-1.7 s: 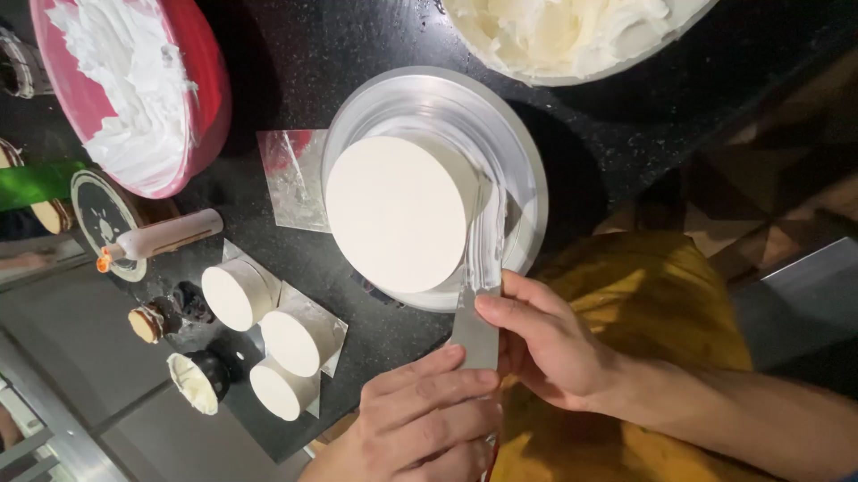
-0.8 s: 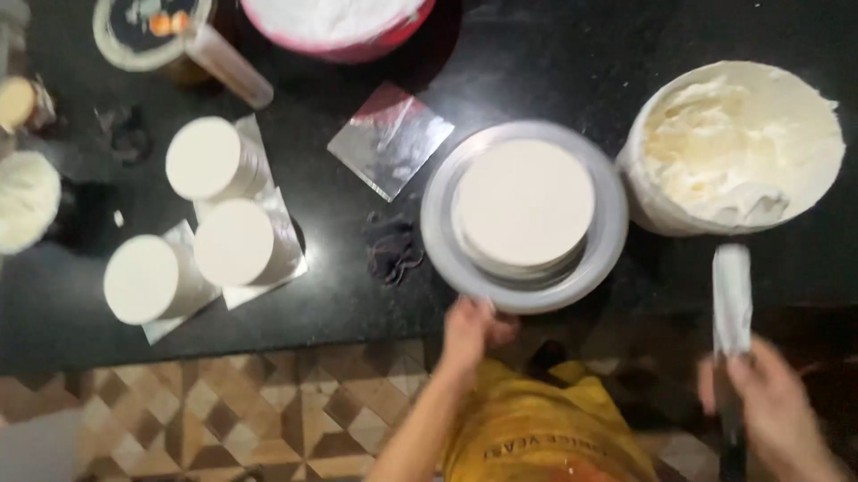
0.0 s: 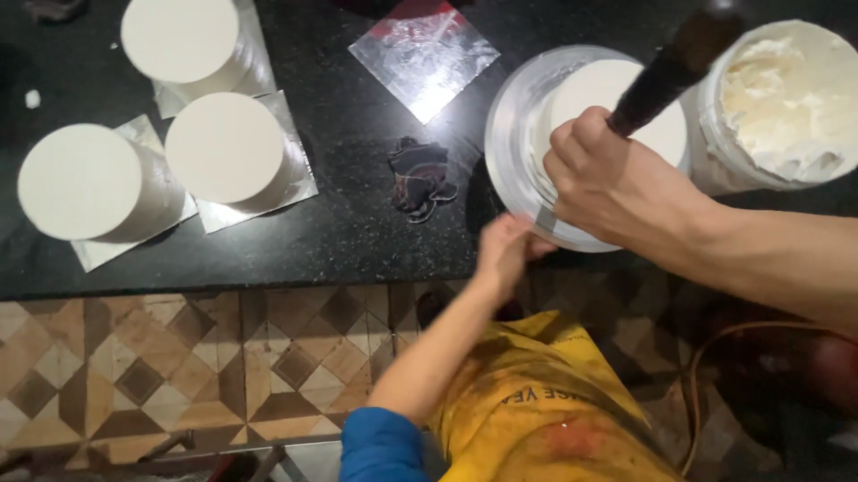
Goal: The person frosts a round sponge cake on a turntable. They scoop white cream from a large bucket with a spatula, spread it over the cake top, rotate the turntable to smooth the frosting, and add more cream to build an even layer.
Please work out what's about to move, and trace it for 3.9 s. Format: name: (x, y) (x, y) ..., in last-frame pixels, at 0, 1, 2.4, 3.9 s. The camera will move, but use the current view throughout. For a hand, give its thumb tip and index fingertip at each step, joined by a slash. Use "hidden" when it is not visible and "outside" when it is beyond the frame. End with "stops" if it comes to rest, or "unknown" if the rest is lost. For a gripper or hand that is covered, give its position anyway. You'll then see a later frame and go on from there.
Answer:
metal icing spatula with dark handle: (610, 134) (635, 137) (637, 134) (850, 214)
round metal turntable: (590, 150) (597, 139) (591, 138) (580, 122)
white frosted round cake: (614, 123) (624, 114) (615, 112) (608, 101)
left hand: (529, 216)/(539, 222) (529, 206)/(526, 207) (511, 202)/(511, 206) (464, 146)/(438, 107)
right hand: (599, 186)/(607, 162) (632, 183)/(638, 156) (645, 185)/(642, 163) (852, 212)/(821, 211)

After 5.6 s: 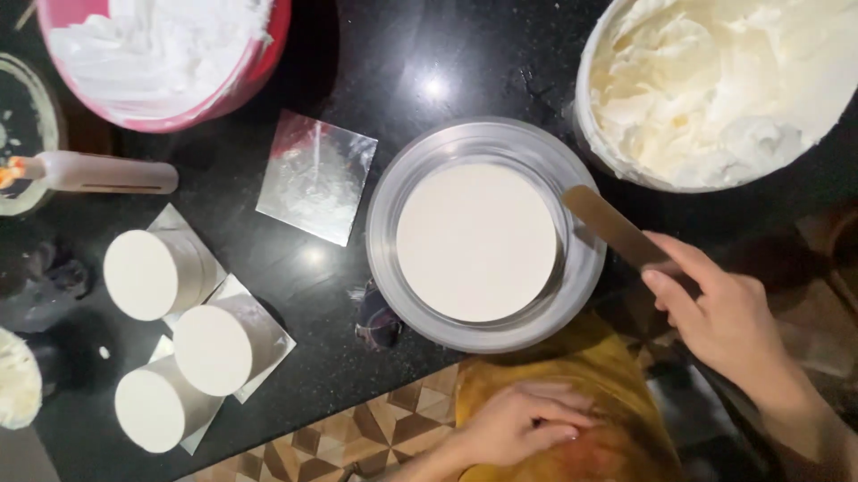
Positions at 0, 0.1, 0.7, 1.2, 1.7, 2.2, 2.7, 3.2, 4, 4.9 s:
metal icing spatula with dark handle: (664, 268) (658, 256) (657, 254) (658, 255) (698, 213) (630, 350) (615, 341) (611, 341) (578, 357) (511, 375)
round metal turntable: (487, 236) (487, 236) (487, 236) (487, 236) (479, 227) (517, 219) stops
dark cloth rag: (377, 319) (377, 319) (377, 319) (377, 319) (377, 319) (377, 319) (377, 319) (377, 319) (377, 319) (344, 314)
left hand: (531, 388)/(536, 381) (609, 425)/(625, 387) (661, 354)/(670, 291) (662, 354)/(670, 295) (365, 189)/(352, 167) (577, 404)/(593, 378) (581, 395)/(607, 349) (574, 395)/(605, 345) (543, 413)/(571, 367) (365, 275)/(350, 256)
right hand: (653, 271)/(655, 227) (644, 264)/(648, 220) (645, 260)/(647, 220) (647, 260)/(647, 222) (697, 258)/(705, 211) (632, 380)/(626, 319) (613, 374)/(601, 307) (611, 376)/(598, 308) (594, 393)/(576, 325) (542, 386)/(535, 374)

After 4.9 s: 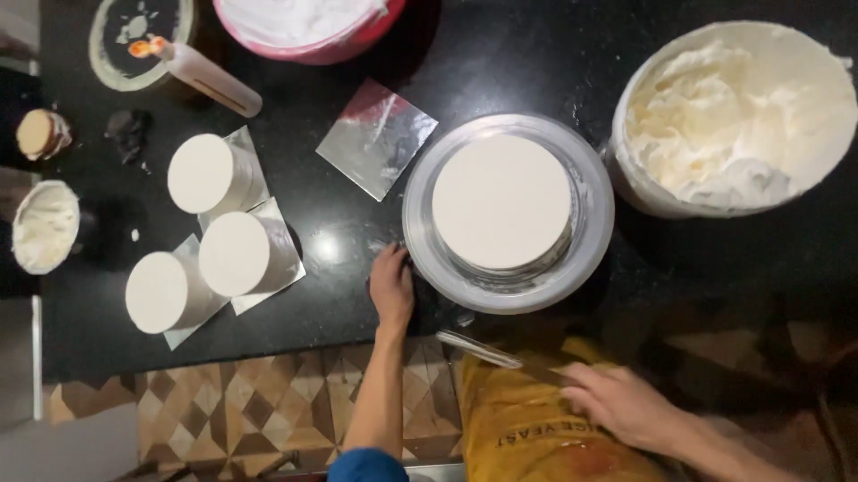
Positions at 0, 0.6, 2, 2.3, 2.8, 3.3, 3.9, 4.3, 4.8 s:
metal icing spatula with dark handle: (536, 370) (525, 380) (665, 248) (630, 287) (695, 243) (682, 299) (618, 296) (637, 295) (628, 288)
round metal turntable: (508, 214) (508, 214) (579, 206) (578, 204) (556, 208) (517, 211) (536, 229) stops
white frosted round cake: (501, 204) (501, 204) (584, 212) (584, 210) (556, 210) (504, 204) (545, 220) (571, 234) (566, 224)
square silver cake board: (377, 138) (377, 138) (377, 138) (377, 138) (377, 138) (377, 138) (377, 138) (417, 161) (411, 200)
dark cloth rag: (399, 268) (368, 272) (469, 247) (469, 247) (469, 247) (469, 247) (422, 256) (406, 277) (406, 277)
left hand: (402, 259)/(391, 238) (377, 252)/(360, 247) (481, 287)/(501, 296) (482, 285)/(503, 288) (462, 276)/(483, 281) (416, 255)/(431, 251) (414, 240)/(423, 234) (415, 172)/(362, 136) (377, 201)/(389, 200)
right hand: (567, 384)/(560, 372) (544, 393)/(553, 386) (689, 296)/(670, 247) (645, 328)/(624, 278) (701, 324)/(692, 302) (701, 326)/(700, 301) (623, 301)/(638, 321) (632, 300)/(651, 320) (623, 295)/(637, 308)

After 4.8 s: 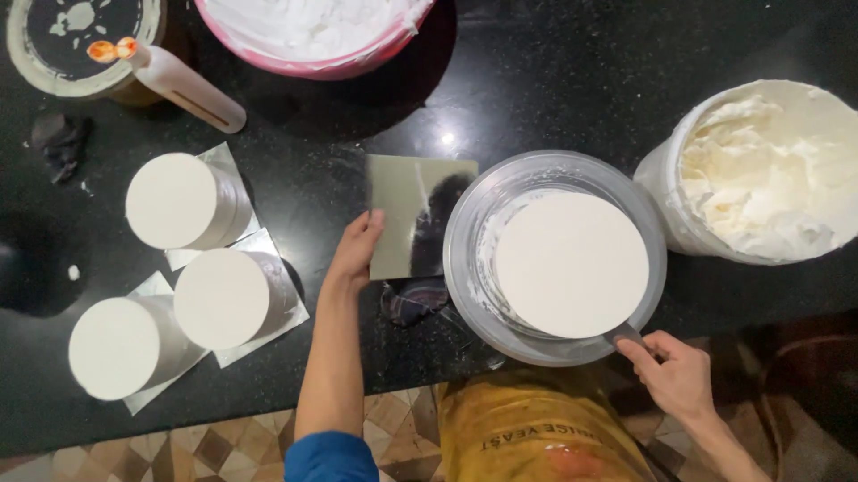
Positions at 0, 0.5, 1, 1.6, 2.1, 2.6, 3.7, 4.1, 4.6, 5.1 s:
metal icing spatula with dark handle: (626, 336) (626, 342) (628, 330) (601, 350) (602, 357) (602, 363) hidden hidden hidden (534, 436)
white frosted round cake: (570, 264) (572, 261) (570, 235) (528, 264) (587, 354) (490, 281) (211, 464) (214, 418) (203, 415) (219, 364)
square silver cake board: (421, 217) (339, 199) (535, 247) (521, 264) (511, 320) (458, 286) outside (207, 428) (200, 418) (221, 370)
left hand: (380, 213)/(391, 214) (292, 241)/(329, 214) (463, 248)/(511, 236) (416, 257)/(484, 243) (462, 337)/(517, 318) (397, 275)/(456, 254) (234, 478)/(246, 436) (249, 440)/(267, 402) (260, 432)/(276, 393) (261, 388)/(284, 357)
right hand: (622, 343)/(632, 357) (621, 347)/(629, 363) (624, 337)/(634, 363) (610, 361)/(617, 378) (654, 410)/(650, 399) (613, 373)/(621, 382) unknown

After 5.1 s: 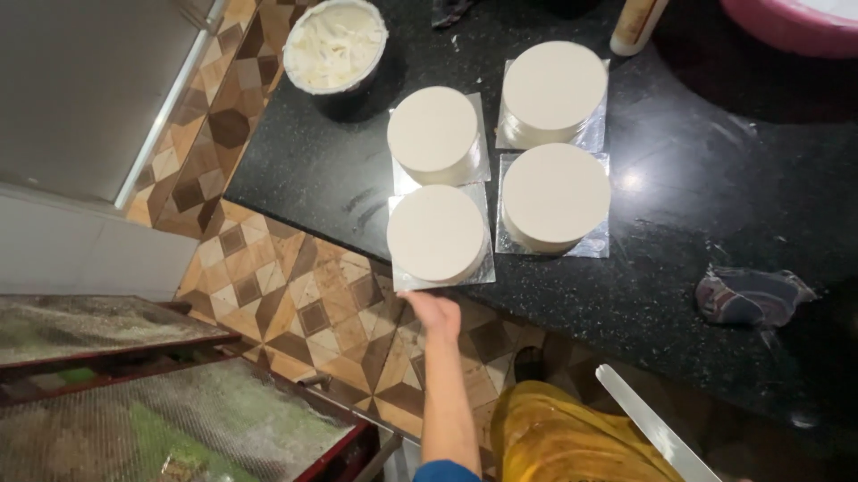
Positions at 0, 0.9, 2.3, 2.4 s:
metal icing spatula with dark handle: (666, 442) (672, 433) outside outside
round metal turntable: (813, 284) (813, 284) (759, 233) (765, 245)
white frosted round cake: (437, 234) (426, 168) stops
square silver cake board: (442, 240) (433, 183) stops
left hand: (399, 291)/(418, 273) (408, 302)/(410, 302) (709, 295)/(728, 304) (687, 261)/(699, 272)
right hand: (812, 474)/(811, 466) (693, 459)/(691, 446) outside outside

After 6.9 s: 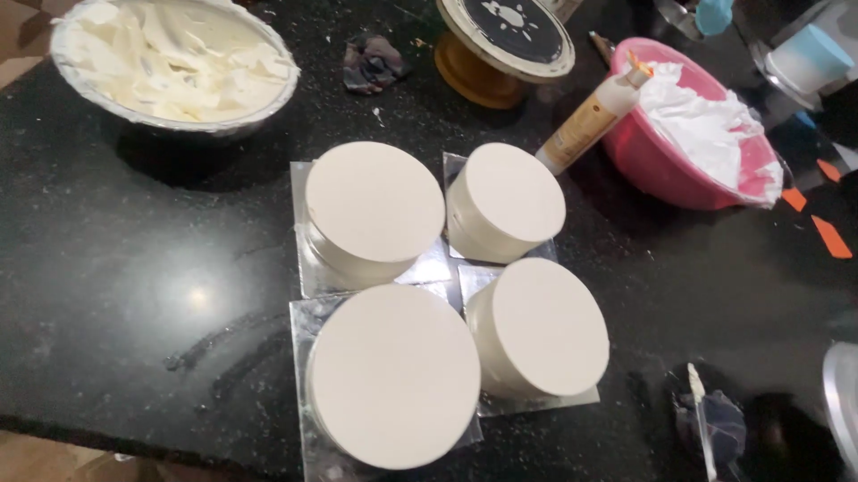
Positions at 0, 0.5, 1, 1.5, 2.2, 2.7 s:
metal icing spatula with dark handle: hidden (605, 456) outside outside outside outside
unfrosted round sponge cake: hidden hidden hidden hidden (721, 397) (805, 394)
square silver cake board: hidden hidden hidden hidden (726, 412) (806, 409)

